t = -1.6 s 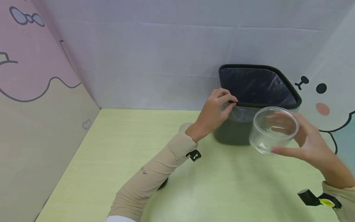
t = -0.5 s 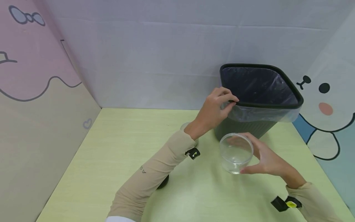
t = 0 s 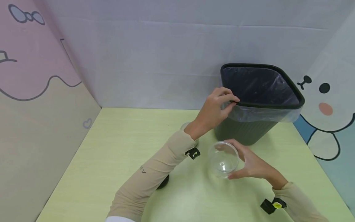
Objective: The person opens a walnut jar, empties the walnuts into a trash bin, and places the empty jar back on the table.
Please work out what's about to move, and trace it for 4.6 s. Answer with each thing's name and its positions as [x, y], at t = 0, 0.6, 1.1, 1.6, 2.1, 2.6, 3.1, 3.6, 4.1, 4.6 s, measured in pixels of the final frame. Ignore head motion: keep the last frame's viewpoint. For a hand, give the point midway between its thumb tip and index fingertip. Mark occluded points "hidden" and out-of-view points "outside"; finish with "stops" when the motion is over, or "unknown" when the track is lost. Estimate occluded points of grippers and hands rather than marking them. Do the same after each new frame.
wide clear plastic jar: [223, 160] [213, 167] [202, 172] [198, 173] [194, 173] stops
left hand: [236, 104] [236, 103] [236, 103] [231, 104] [212, 111] [195, 120] [184, 127] [179, 132] [176, 131] [178, 128]
right hand: [223, 159] [212, 166] [202, 170] [197, 172] [199, 173] [214, 157] [220, 152] [223, 152] [220, 148] [212, 144]

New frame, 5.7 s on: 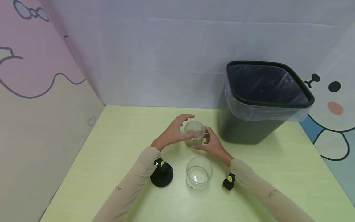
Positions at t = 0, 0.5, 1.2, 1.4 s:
small translucent plastic jar: [194, 134] [196, 135] [203, 134] [204, 135]
bunch of walnuts: [197, 137] [198, 137] [206, 136] [207, 136]
left hand: [195, 126] [196, 127] [201, 131] [202, 134]

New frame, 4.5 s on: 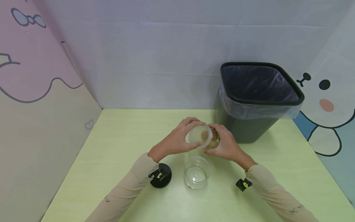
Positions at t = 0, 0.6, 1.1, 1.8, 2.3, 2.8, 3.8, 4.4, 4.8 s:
translucent round lid: [200, 136] [197, 137] [197, 137] [195, 137] [196, 137] [195, 136] [192, 135] [179, 134] [175, 136]
left hand: [202, 135] [202, 140] [202, 137] [201, 139] [201, 139] [200, 136] [197, 134] [186, 134] [181, 136]

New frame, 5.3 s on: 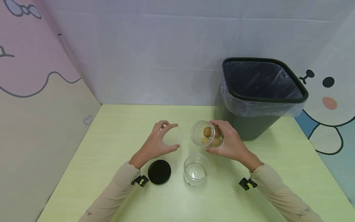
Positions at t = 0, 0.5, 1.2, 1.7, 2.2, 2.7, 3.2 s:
small translucent plastic jar: [207, 134] [209, 135] [213, 134] [219, 133] [226, 131] [234, 126] [244, 120]
translucent round lid: [172, 136] [169, 139] [167, 142] stops
bunch of walnuts: [211, 136] [213, 137] [217, 136] [224, 134] [230, 132] [237, 128] [246, 122]
left hand: [178, 135] [175, 138] [171, 142] [170, 142] [169, 145] [171, 138] [178, 119]
right hand: [207, 137] [209, 137] [213, 136] [220, 135] [226, 133] [234, 129] [244, 124]

